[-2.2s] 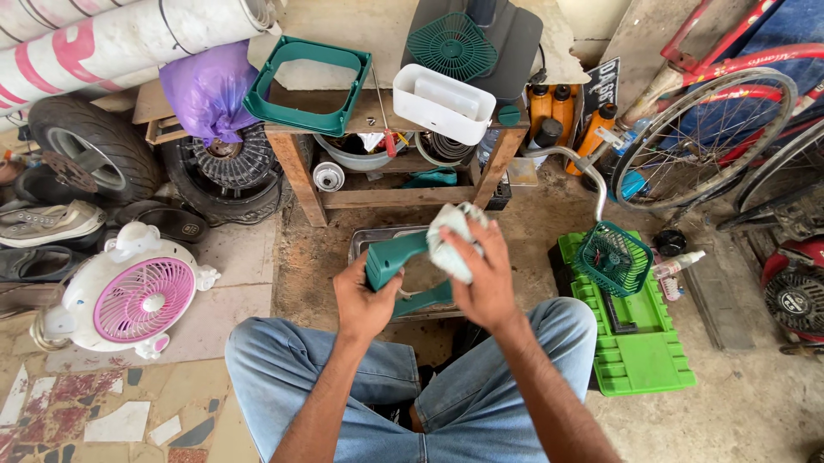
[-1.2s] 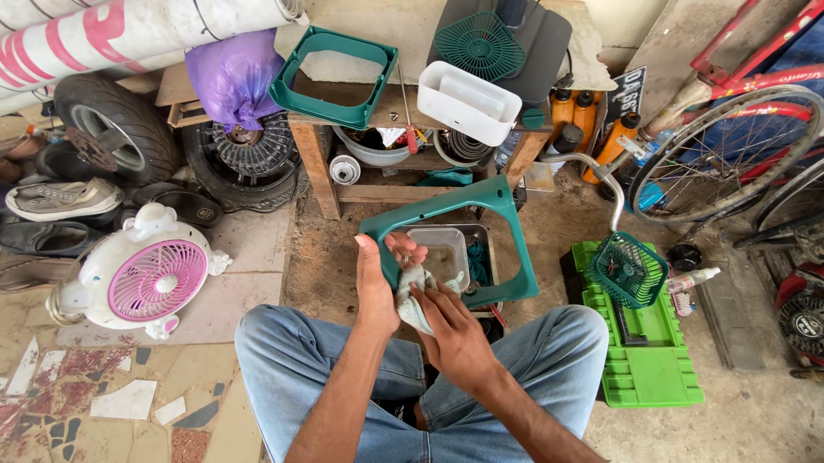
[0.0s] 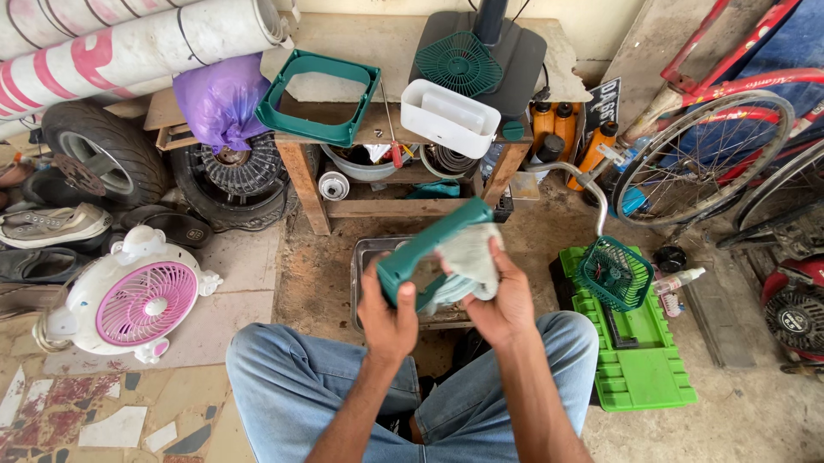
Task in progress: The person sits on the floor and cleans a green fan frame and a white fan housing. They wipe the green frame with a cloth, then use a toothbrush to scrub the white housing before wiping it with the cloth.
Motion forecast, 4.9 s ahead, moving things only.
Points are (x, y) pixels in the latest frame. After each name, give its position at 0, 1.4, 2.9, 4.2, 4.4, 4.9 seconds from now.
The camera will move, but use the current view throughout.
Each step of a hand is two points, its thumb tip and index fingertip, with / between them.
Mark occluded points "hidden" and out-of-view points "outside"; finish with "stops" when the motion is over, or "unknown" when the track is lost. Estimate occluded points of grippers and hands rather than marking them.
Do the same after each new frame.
green plastic fan frame: (431, 251) (408, 245) (405, 245) (449, 272) (445, 298) (427, 303)
pale green cloth: (466, 264) (483, 263) (436, 281) (486, 291) (485, 308) (530, 271)
left hand: (406, 282)/(388, 256) (358, 266)/(373, 260) (365, 255)/(365, 249) (413, 336)/(388, 298) (387, 274)/(384, 264) (400, 293)/(387, 299)
right hand: (497, 241)/(471, 233) (470, 278)/(487, 255) (445, 307)/(425, 277) (503, 285)/(481, 270) (507, 300)/(484, 285) (549, 264)/(539, 247)

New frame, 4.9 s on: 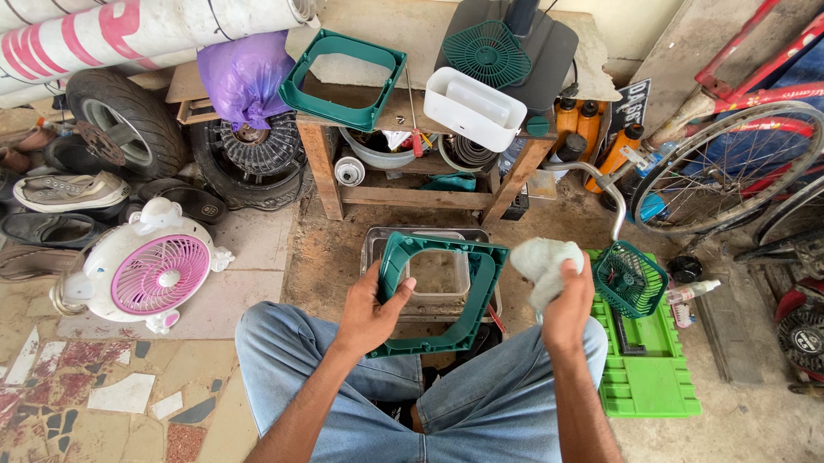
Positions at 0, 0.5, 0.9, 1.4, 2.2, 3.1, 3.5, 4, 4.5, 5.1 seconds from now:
green plastic fan frame: (438, 293) (434, 291) (417, 266) (411, 241) (415, 264) (417, 244) (414, 256) (429, 255) (423, 289) (431, 284)
pale green cloth: (543, 268) (477, 244) (470, 252) (431, 264) (444, 343) (447, 254) (468, 269) (430, 320) (472, 230) (513, 230)
left hand: (412, 282)/(398, 286) (428, 294)/(415, 277) (392, 256)/(419, 246) (390, 248)/(417, 232) (399, 249)/(414, 237) (420, 260)/(430, 252) (399, 224)/(417, 226) (391, 224)/(408, 230) (404, 251)/(400, 278) (379, 264)/(384, 285)
right hand: (564, 262)/(555, 245) (473, 259)/(479, 234) (473, 256)/(478, 234) (420, 298)/(417, 260) (455, 339)/(442, 336) (453, 265)/(454, 243) (482, 271)/(473, 253) (441, 315)/(432, 307) (458, 267)/(467, 243) (515, 236)/(511, 228)

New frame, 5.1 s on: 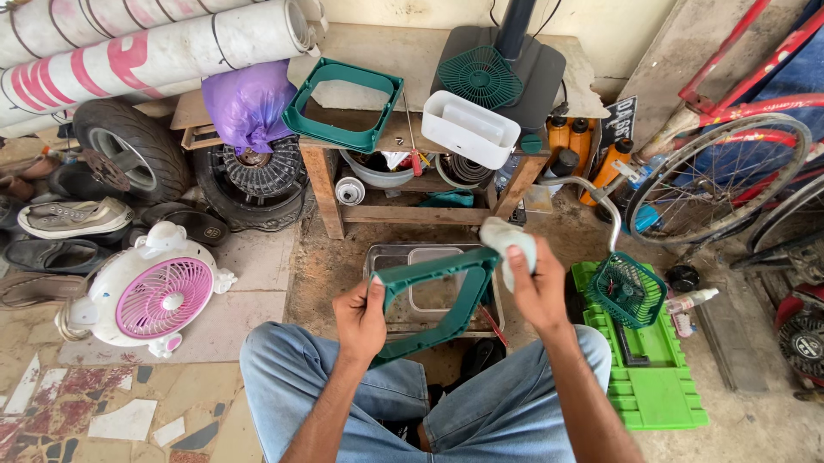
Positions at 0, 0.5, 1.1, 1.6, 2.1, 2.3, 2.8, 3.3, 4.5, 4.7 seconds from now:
green plastic fan frame: (431, 300) (412, 283) (400, 258) (430, 264) (430, 273) (429, 270) (448, 134) (396, 63) (372, 73) (372, 73)
pale green cloth: (509, 246) (477, 263) (531, 282) (492, 263) (487, 281) stops
left hand: (380, 281)/(385, 302) (336, 260)/(359, 289) (341, 259)/(359, 278) (373, 259)/(390, 276) (368, 260)/(385, 281) (364, 251)/(381, 274) (373, 148)/(381, 158) (346, 61)/(346, 78) (419, 103)/(410, 82) (437, 135)/(439, 115)
right hand: (511, 251)/(507, 243) (480, 268)/(466, 251) (556, 262)/(536, 266) (485, 271)/(501, 261) (507, 247)/(493, 275) (500, 280)/(490, 280) (522, 169)/(504, 184) (452, 67)/(449, 82) (476, 110)/(492, 99) (480, 157)/(509, 115)

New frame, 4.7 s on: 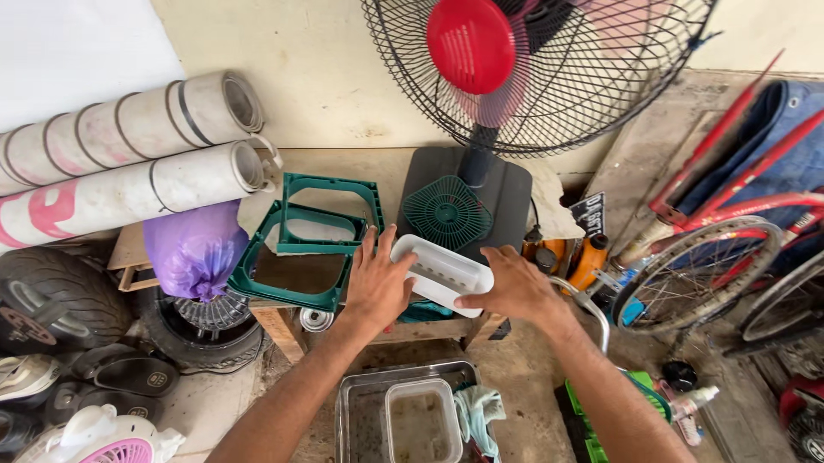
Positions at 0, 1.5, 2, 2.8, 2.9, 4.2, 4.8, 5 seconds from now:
white fan housing: (444, 274) outside (405, 429) (367, 435) (364, 435) (395, 439) (390, 441) (387, 436)
red toothbrush: hidden hidden outside (488, 422) (476, 422) outside (403, 456) outside
left hand: (410, 282)/(411, 260) outside/(408, 396) (397, 420)/(386, 392) (357, 427)/(354, 402) (353, 426)/(352, 404) (384, 426)/(379, 390) (386, 431)/(373, 388) (379, 429)/(365, 383)
right hand: (460, 305)/(487, 251) outside (473, 438)/(478, 432) (495, 423)/(495, 417) (490, 427)/(485, 418) outside/(422, 442) outside/(413, 448) outside

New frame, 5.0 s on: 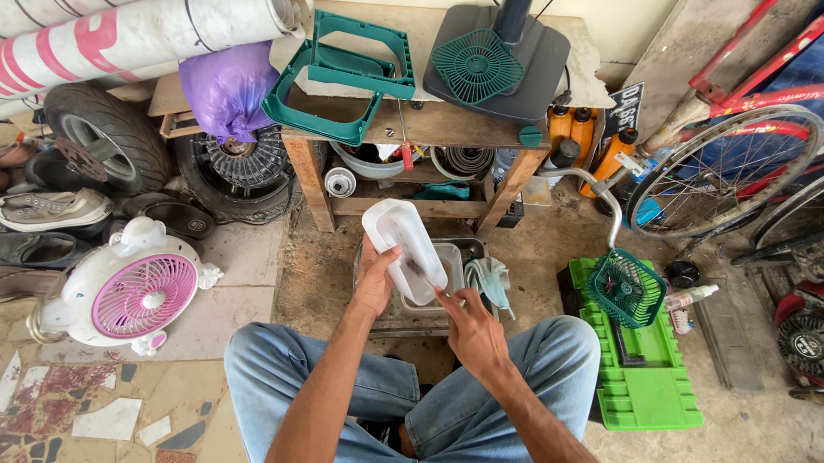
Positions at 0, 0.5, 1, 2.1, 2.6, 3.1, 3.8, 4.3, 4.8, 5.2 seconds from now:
red toothbrush: (431, 283) (436, 280) (442, 283) (478, 277) (481, 239) (474, 244) (466, 263) (459, 280) (460, 263) (461, 260)
left hand: (397, 251)/(386, 222) (401, 256)/(387, 219) (400, 252)/(385, 221) (389, 263)/(382, 232) (385, 259)/(372, 227) (363, 252)/(363, 251) (344, 249)/(362, 249) (355, 239)/(358, 240) (384, 248)/(371, 237) (387, 248)/(372, 238)
right hand: (452, 312)/(438, 288) (456, 307)/(441, 285) (469, 313)/(453, 287) (469, 305)/(475, 288) (475, 267)/(475, 251) (475, 263)/(476, 250) (436, 290)/(432, 280) (481, 295)/(470, 277) (474, 281)/(466, 264) (475, 282)/(464, 266)

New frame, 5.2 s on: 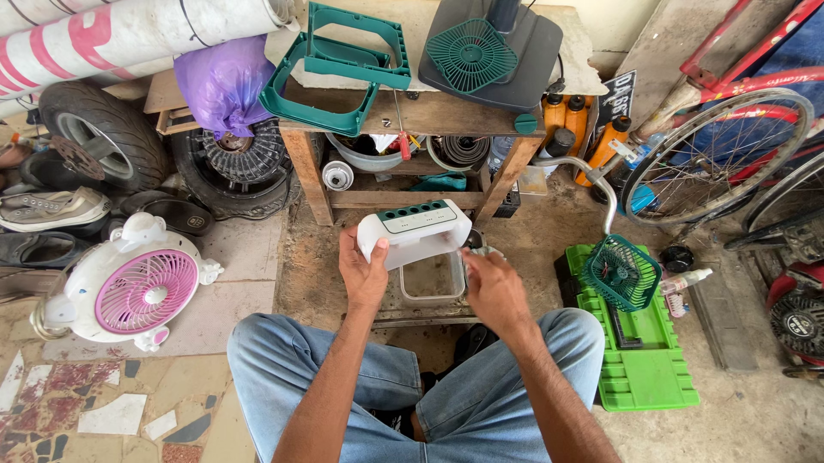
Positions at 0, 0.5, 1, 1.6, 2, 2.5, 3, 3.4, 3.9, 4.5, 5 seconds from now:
white fan housing: (413, 233) (410, 235) (424, 249) (428, 250) (428, 248) (426, 243) (424, 239) (424, 237) (417, 238) stops
red toothbrush: (458, 250) (450, 251) (410, 251) (410, 259) (415, 264) (426, 259) (429, 257) (432, 256) (447, 254) (460, 251) (453, 258)
left hand: (384, 239)/(370, 230) (370, 236)/(364, 236) (375, 225)/(384, 241) (384, 227)/(387, 242) (386, 229)/(387, 241) (404, 235)/(388, 236) (403, 233)/(385, 233) (392, 233)/(380, 232) (378, 241)/(369, 237) (379, 254)/(363, 237) (382, 252)/(364, 237)
right hand: (472, 271)/(461, 255) (473, 274)/(462, 256) (450, 271)/(422, 257) (446, 276)/(422, 262) (449, 277)/(428, 262) (454, 285)/(436, 266) (459, 280)/(442, 264) (464, 279)/(446, 261) (466, 275)/(454, 260) (479, 279)/(469, 256) (480, 283)/(462, 259)

